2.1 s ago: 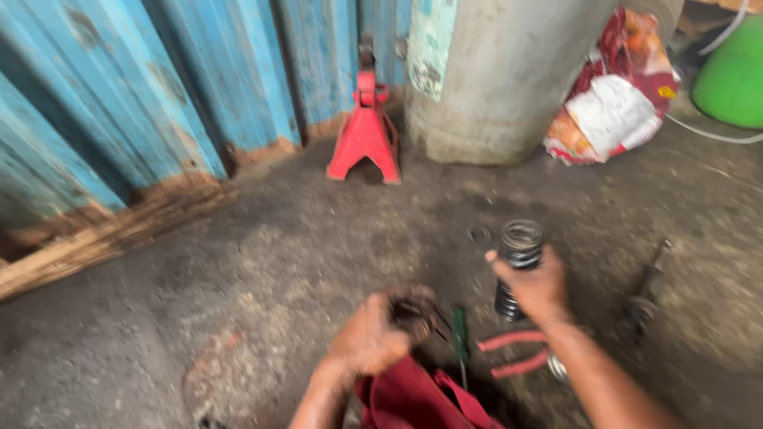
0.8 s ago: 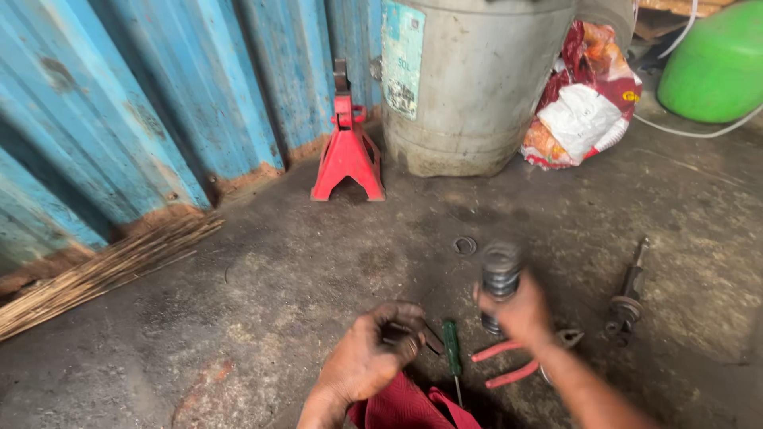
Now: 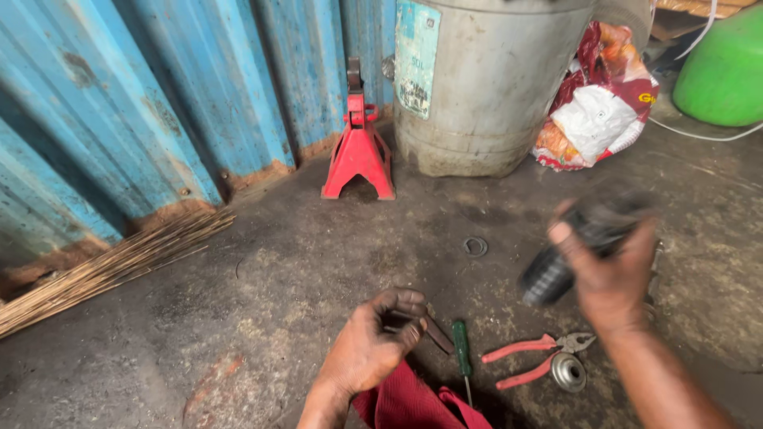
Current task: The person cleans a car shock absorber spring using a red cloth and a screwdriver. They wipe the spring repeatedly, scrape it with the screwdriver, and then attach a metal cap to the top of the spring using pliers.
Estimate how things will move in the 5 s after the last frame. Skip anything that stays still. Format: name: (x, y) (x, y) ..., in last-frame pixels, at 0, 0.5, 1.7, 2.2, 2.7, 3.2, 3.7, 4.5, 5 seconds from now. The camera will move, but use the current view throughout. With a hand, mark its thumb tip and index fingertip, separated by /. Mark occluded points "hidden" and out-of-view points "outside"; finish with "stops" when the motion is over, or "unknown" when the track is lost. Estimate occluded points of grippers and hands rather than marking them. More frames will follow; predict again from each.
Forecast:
black coil spring: (584, 244) (549, 242) (579, 246) (550, 260) (504, 298) (529, 278) (503, 285) (382, 291) (453, 322)
red cloth: (415, 403) (415, 403) (415, 403) (415, 403) (415, 403) (415, 403) (415, 403) (460, 401) (465, 345)
red-handled pliers: (540, 355) (540, 355) (540, 355) (540, 355) (554, 372) (568, 369) stops
left hand: (421, 326)/(421, 301) (424, 328)/(424, 303) (423, 336)/(420, 311) (418, 329)/(419, 311) (417, 322)/(419, 300) (428, 328)/(429, 305) (441, 339)/(439, 301) (414, 319)/(399, 302) (481, 367)/(466, 320)
right hand: (555, 236)/(588, 211) (545, 236)/(582, 192) (527, 253)/(549, 241) (508, 275)/(523, 257) (482, 287)/(503, 271) (497, 288)/(514, 280) (476, 285)/(495, 272) (515, 368)/(502, 354) (472, 336)/(478, 272)

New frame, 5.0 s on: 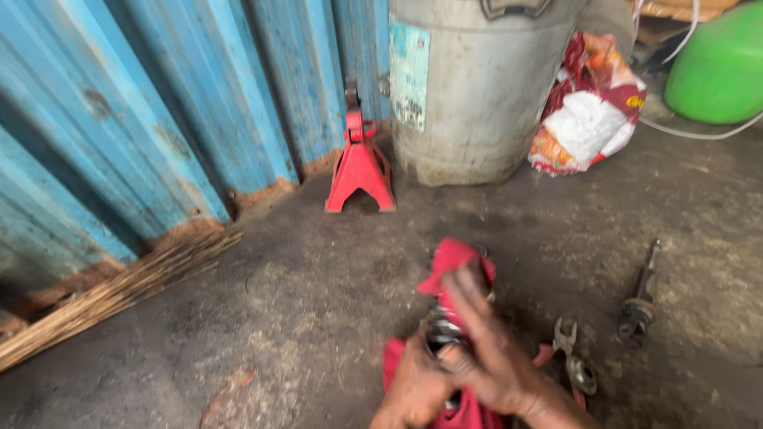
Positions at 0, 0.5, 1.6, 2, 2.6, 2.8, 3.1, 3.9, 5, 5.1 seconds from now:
black coil spring: (447, 328) (372, 299) (376, 306) (349, 323) (357, 356) (380, 330) (358, 340) (364, 329) (296, 335) (333, 339)
red cloth: (451, 346) (421, 389) (433, 405) (407, 412) (401, 425) (408, 416) (396, 420) outside (458, 372) (461, 371)
left hand: (474, 369)/(459, 325) (400, 336)/(383, 312) (408, 339)/(405, 293) (337, 297)/(359, 293) (302, 294)/(339, 286) (326, 275)/(352, 290) (315, 293)/(334, 288) (320, 292)/(346, 284) (325, 300)/(306, 289) (350, 342)/(339, 304)
right hand: (463, 339)/(467, 278) (456, 356)/(450, 353) (442, 379)/(428, 376) (422, 398)/(416, 401) (447, 404)/(451, 408) (448, 401)/(449, 403) (439, 427)/(427, 427) (419, 412)/(406, 392) (497, 329)/(469, 328) (515, 307)/(488, 306)

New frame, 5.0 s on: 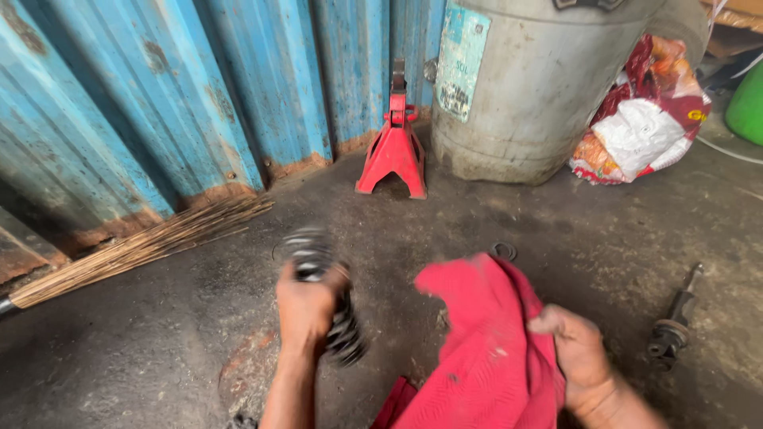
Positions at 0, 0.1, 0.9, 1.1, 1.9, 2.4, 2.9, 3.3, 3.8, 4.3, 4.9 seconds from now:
black coil spring: (324, 296) (359, 304) (441, 270) (423, 292) (382, 298) (397, 281) (381, 286) (394, 265) (381, 279) stops
red cloth: (486, 352) (489, 351) (465, 375) (455, 369) (433, 380) (446, 379) (416, 388) (426, 367) (429, 369) (427, 414) (427, 407)
left hand: (356, 266)/(337, 253) (376, 310)/(368, 272) (425, 295)/(425, 241) (402, 290)/(385, 239) (389, 264)/(387, 268) (408, 264)/(401, 255) (370, 255)/(390, 248) (368, 253)/(386, 255) (375, 248)/(380, 253) (373, 260)/(394, 268) (386, 269)/(392, 269)
right hand: (524, 318)/(494, 313) (544, 298)/(516, 294) (493, 349)/(455, 324) (450, 361)/(438, 339) (433, 385)/(433, 377) (444, 363)/(425, 340) (432, 361)/(408, 332) (450, 364)/(425, 338) (439, 343)/(422, 325) (435, 357)/(426, 354) (438, 366)/(421, 352)

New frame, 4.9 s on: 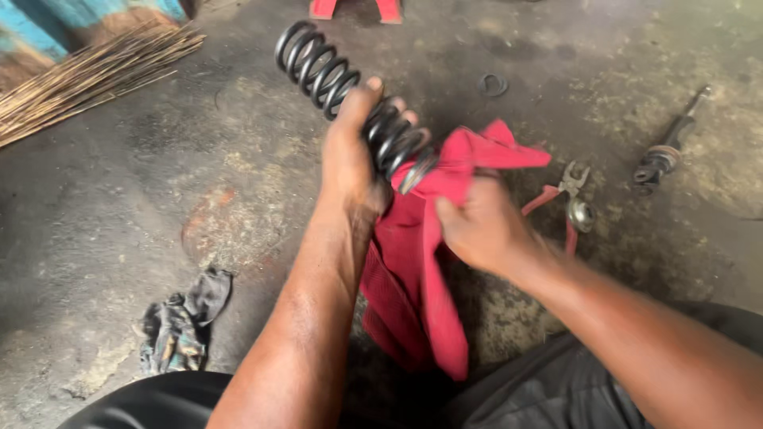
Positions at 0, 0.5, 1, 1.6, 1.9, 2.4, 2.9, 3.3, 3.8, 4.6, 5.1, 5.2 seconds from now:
black coil spring: (355, 107) (361, 92) (356, 92) (365, 87) (337, 99) (312, 89) (344, 103) (361, 110) (375, 111) (377, 120) (370, 115) (374, 107)
red cloth: (423, 244) (436, 253) (438, 217) (441, 206) (416, 209) (400, 221) stops
flat brown scraper strip: hidden hidden hidden hidden hidden (454, 160) (473, 134) (460, 131) (464, 129) (461, 128) (487, 96) (453, 110)
left hand: (368, 85)/(376, 90) (357, 78)/(389, 62) (367, 79)/(377, 81) (365, 66)/(379, 54) (371, 77)/(345, 77) (286, 59)/(313, 56) (344, 67)/(348, 73) (355, 70)/(377, 84) (368, 64)/(392, 84) (373, 75)/(384, 95) (376, 70)/(384, 93) (370, 69)/(378, 89)
right hand: (434, 204)/(413, 190) (444, 196)/(421, 177) (440, 177)/(414, 169) (467, 189)/(447, 179) (443, 214)/(422, 198) (459, 191)/(457, 194) (472, 134)/(470, 144) (457, 138)/(445, 135) (476, 122)/(471, 116) (456, 131)/(445, 125) (483, 107)/(475, 97) (466, 126)/(464, 114)

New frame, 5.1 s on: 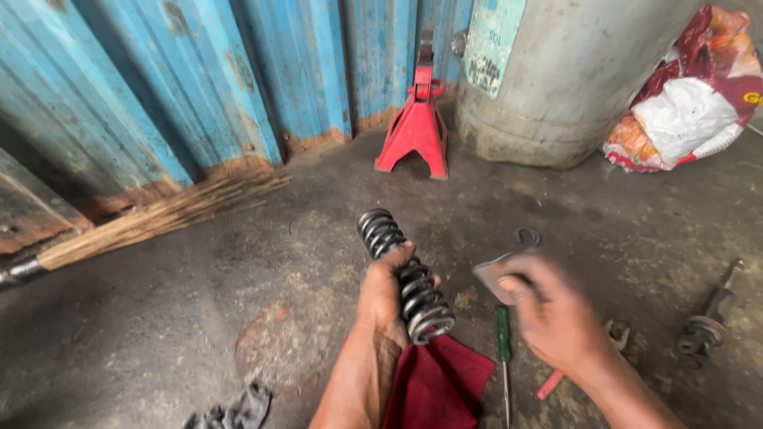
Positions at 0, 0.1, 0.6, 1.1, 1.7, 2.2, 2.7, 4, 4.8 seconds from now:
black coil spring: (405, 276) (409, 270) (382, 267) (582, 326) (466, 322) (473, 329) (476, 319) (468, 346) (448, 321)
flat brown scraper strip: (498, 276) (471, 285) (483, 322) (633, 239) (549, 270) (534, 272) (568, 234) (508, 286) (522, 281)
left hand: (413, 245)/(417, 260) (408, 244)/(413, 257) (383, 247)/(390, 246) (530, 340)/(542, 280) (500, 311)/(480, 274) (502, 323)/(492, 285) (506, 320)/(501, 285) (477, 328)/(488, 323) (481, 316)/(466, 284)
right hand: (496, 283)/(490, 274) (483, 297)/(481, 287) (508, 304)/(478, 292) (650, 237)/(585, 235) (553, 282)/(547, 268) (542, 285)/(529, 269) (577, 251)/(570, 239) (505, 291)/(497, 277) (519, 284)/(522, 270)

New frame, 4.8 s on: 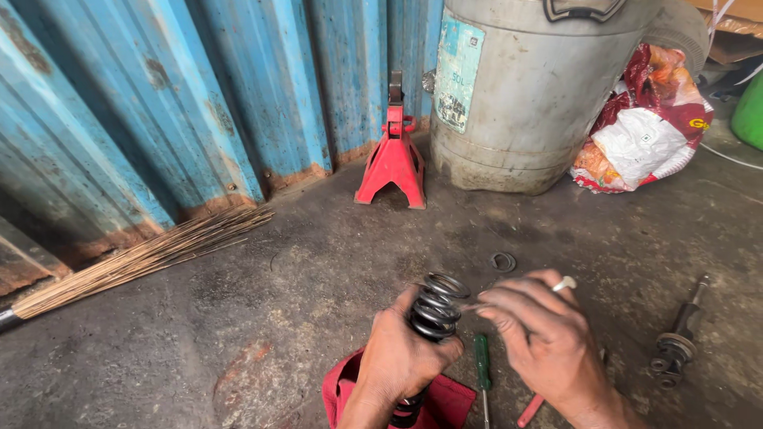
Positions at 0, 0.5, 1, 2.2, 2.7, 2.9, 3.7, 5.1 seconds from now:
black coil spring: (423, 346) (448, 349) (435, 351) (371, 328) (357, 338) (370, 329) (278, 276) (365, 325)
red cloth: (387, 396) (387, 396) (387, 396) (477, 361) (437, 367) (432, 414) (441, 371) (488, 359)
flat brown scraper strip: (486, 304) (558, 258) (515, 269) hidden hidden hidden (499, 350) hidden
left hand: (454, 340)/(439, 308) (478, 368)/(478, 320) (456, 362)/(460, 328) (390, 357)/(404, 308) (389, 347)/(410, 328) (384, 357)/(405, 339) (303, 286)/(283, 255) (392, 330)/(405, 308)
right hand: (485, 306)/(486, 293) (548, 279)/(543, 264) (517, 289)/(507, 270) (469, 371)/(461, 341) (452, 382)/(441, 380) (464, 377)/(445, 378) (492, 325)/(510, 320) (510, 321)/(492, 296)

